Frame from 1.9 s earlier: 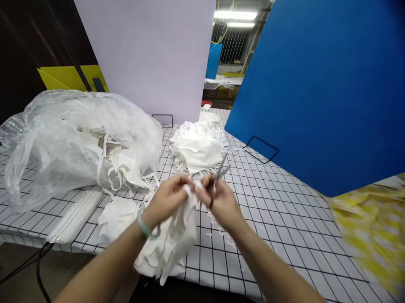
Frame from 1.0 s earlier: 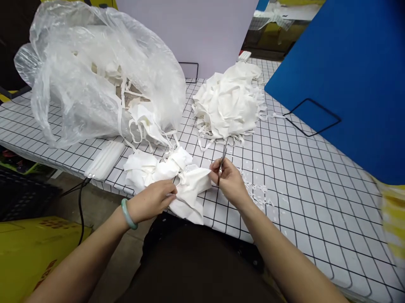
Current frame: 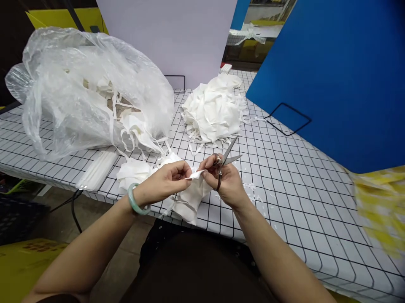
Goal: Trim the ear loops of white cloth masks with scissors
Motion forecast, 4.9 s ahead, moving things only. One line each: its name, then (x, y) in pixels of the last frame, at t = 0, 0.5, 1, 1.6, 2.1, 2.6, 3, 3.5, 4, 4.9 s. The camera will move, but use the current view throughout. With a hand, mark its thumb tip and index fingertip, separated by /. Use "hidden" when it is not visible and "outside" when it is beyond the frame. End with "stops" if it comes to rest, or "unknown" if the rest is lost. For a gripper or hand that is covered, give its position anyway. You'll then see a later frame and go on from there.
metal scissors: (221, 164) (203, 170) (217, 166) (206, 197) (211, 201) (211, 200) (229, 203) (254, 201) (264, 158) (259, 119)
white cloth mask: (192, 194) (190, 193) (193, 194) (197, 193) (203, 187) (204, 186) (203, 180) (203, 186) (201, 183) (196, 174)
left hand: (196, 183)/(192, 180) (192, 185)/(189, 191) (202, 188)/(205, 194) (190, 183)/(199, 194) (196, 188)/(202, 200) (199, 190)/(207, 200) (221, 193)/(226, 203) (230, 201)/(235, 204) (170, 190)/(172, 192) (171, 168)/(171, 173)
right hand: (201, 173)/(207, 168) (194, 178)/(196, 171) (199, 177)/(205, 172) (196, 214)/(212, 208) (200, 215)/(220, 216) (200, 212)/(223, 216) (218, 210)/(243, 223) (227, 204)/(232, 201) (227, 168)/(237, 165) (220, 134)/(229, 135)

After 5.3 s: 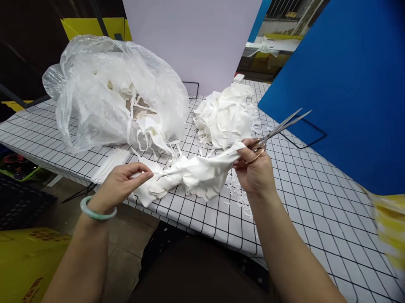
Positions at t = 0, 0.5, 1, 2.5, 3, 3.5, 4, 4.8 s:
metal scissors: (266, 139) (238, 159) (192, 168) (211, 177) (211, 180) (212, 203) (215, 205) (243, 215)
white cloth mask: (206, 173) (200, 180) (191, 187) (199, 197) (200, 201) (209, 195) (217, 193) (230, 189)
left hand: (157, 175)/(154, 178) (179, 182)/(181, 179) (175, 186)/(180, 189) (198, 199)/(200, 210) (197, 188)/(201, 196) (198, 188)/(200, 207) (205, 194)/(208, 208) (244, 203)/(246, 216)
right hand: (234, 147)/(241, 148) (216, 177)/(220, 172) (190, 176)/(192, 171) (194, 181)/(199, 180) (191, 190)/(198, 188) (200, 218)/(216, 218) (203, 220)/(224, 222) (231, 219)/(249, 235)

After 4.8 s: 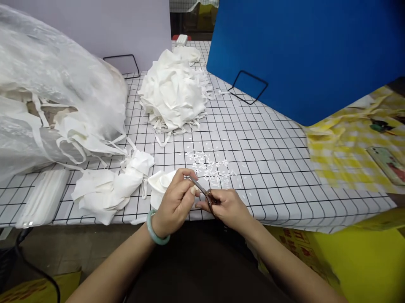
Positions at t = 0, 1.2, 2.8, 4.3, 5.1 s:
metal scissors: (205, 194) outside hidden (179, 199) (179, 199)
white cloth mask: (163, 187) (186, 60) (172, 74) stops
white cloth mask: (133, 174) (133, 174) (211, 105) (135, 181) (140, 182)
left hand: (196, 187)/(202, 199) (107, 30)/(112, 43) (156, 181)/(160, 179) (154, 189)/(162, 204) (161, 194)/(168, 211)
right hand: (194, 203)/(215, 209) (218, 5)/(228, 2) unknown

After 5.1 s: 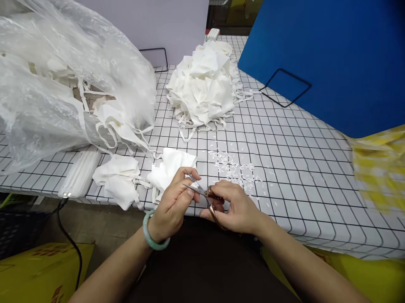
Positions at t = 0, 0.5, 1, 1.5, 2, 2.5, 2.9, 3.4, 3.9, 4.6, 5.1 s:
metal scissors: (206, 194) (220, 193) (268, 184) (192, 161) (192, 189) (204, 175) (197, 177) (209, 195) (209, 199) (226, 201) (264, 194)
white cloth mask: (171, 171) (180, 171) (192, 169) (170, 181) (173, 180) (169, 179) (167, 169) (171, 169) (174, 169) (180, 171) (185, 175)
left hand: (192, 186)/(197, 204) (211, 182)/(213, 201) (232, 173)/(231, 190) (162, 135)/(161, 146) (170, 222)/(165, 231) (174, 196)/(178, 208) (182, 185)/(192, 195) (190, 187)/(196, 205) (195, 191)/(200, 206) (217, 192)/(223, 206) (182, 194)/(185, 212)
right hand: (197, 211)/(220, 211) (212, 204)/(233, 211) (251, 191)/(243, 187) (179, 167)/(187, 160) (178, 200)/(185, 191) (186, 187)/(189, 181) (178, 195)/(185, 187) (200, 216)/(220, 211) (200, 218)/(224, 214) (216, 211)/(241, 218) (246, 192)/(246, 190)

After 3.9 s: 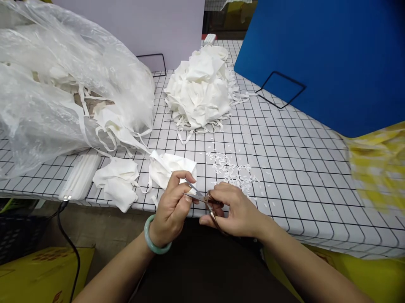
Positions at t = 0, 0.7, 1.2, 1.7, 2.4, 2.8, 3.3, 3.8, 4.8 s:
metal scissors: (206, 199) (223, 201) (260, 195) (193, 175) (173, 165) (163, 160) (187, 197) (213, 179) (179, 152)
white cloth mask: (171, 171) (171, 173) (177, 177) (174, 177) (202, 44) (200, 72) stops
white cloth mask: (114, 122) (114, 122) (114, 122) (114, 122) (114, 122) (117, 130) (130, 148) (139, 169) (147, 161)
left hand: (190, 192)/(196, 207) (212, 193)/(218, 207) (178, 195)/(181, 213) (165, 196)/(165, 189) (167, 52)/(169, 37) (141, 165)/(142, 162) (146, 163)/(151, 161) (170, 180)/(180, 187) (149, 203)/(162, 210)
right hand: (196, 218)/(220, 215) (213, 212)/(237, 218) (243, 193)/(243, 191) (187, 183)/(189, 181) unknown

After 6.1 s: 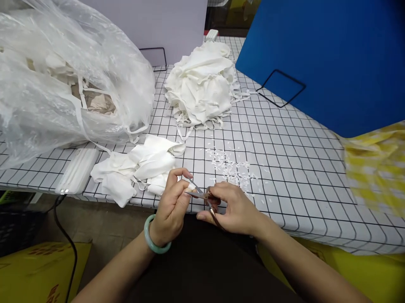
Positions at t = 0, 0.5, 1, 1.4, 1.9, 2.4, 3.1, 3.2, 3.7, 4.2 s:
metal scissors: (205, 196) (206, 195) (223, 193) (252, 188) (259, 178) (206, 174) (190, 175) (199, 183) (205, 191) (205, 191)
white cloth mask: (158, 163) (162, 160) (175, 159) (179, 161) (168, 173) (154, 163) (153, 161) (152, 160) (160, 163) (163, 161)
left hand: (188, 187)/(194, 201) (191, 188)/(201, 199) (213, 184)/(219, 195) (229, 194)/(237, 197) (160, 181)/(165, 182) (172, 184)/(172, 185) (173, 171)/(183, 183) (175, 173)/(186, 183) (186, 182)/(195, 192) (190, 183)/(199, 191)
right hand: (194, 215)/(216, 211) (194, 210)/(217, 209) (212, 200)/(237, 208) (228, 202)/(226, 189) (227, 189)/(236, 189) (184, 186)/(187, 173) (172, 190)/(179, 181) (182, 195)/(191, 190) (196, 209)/(219, 208) (195, 207)/(219, 207)

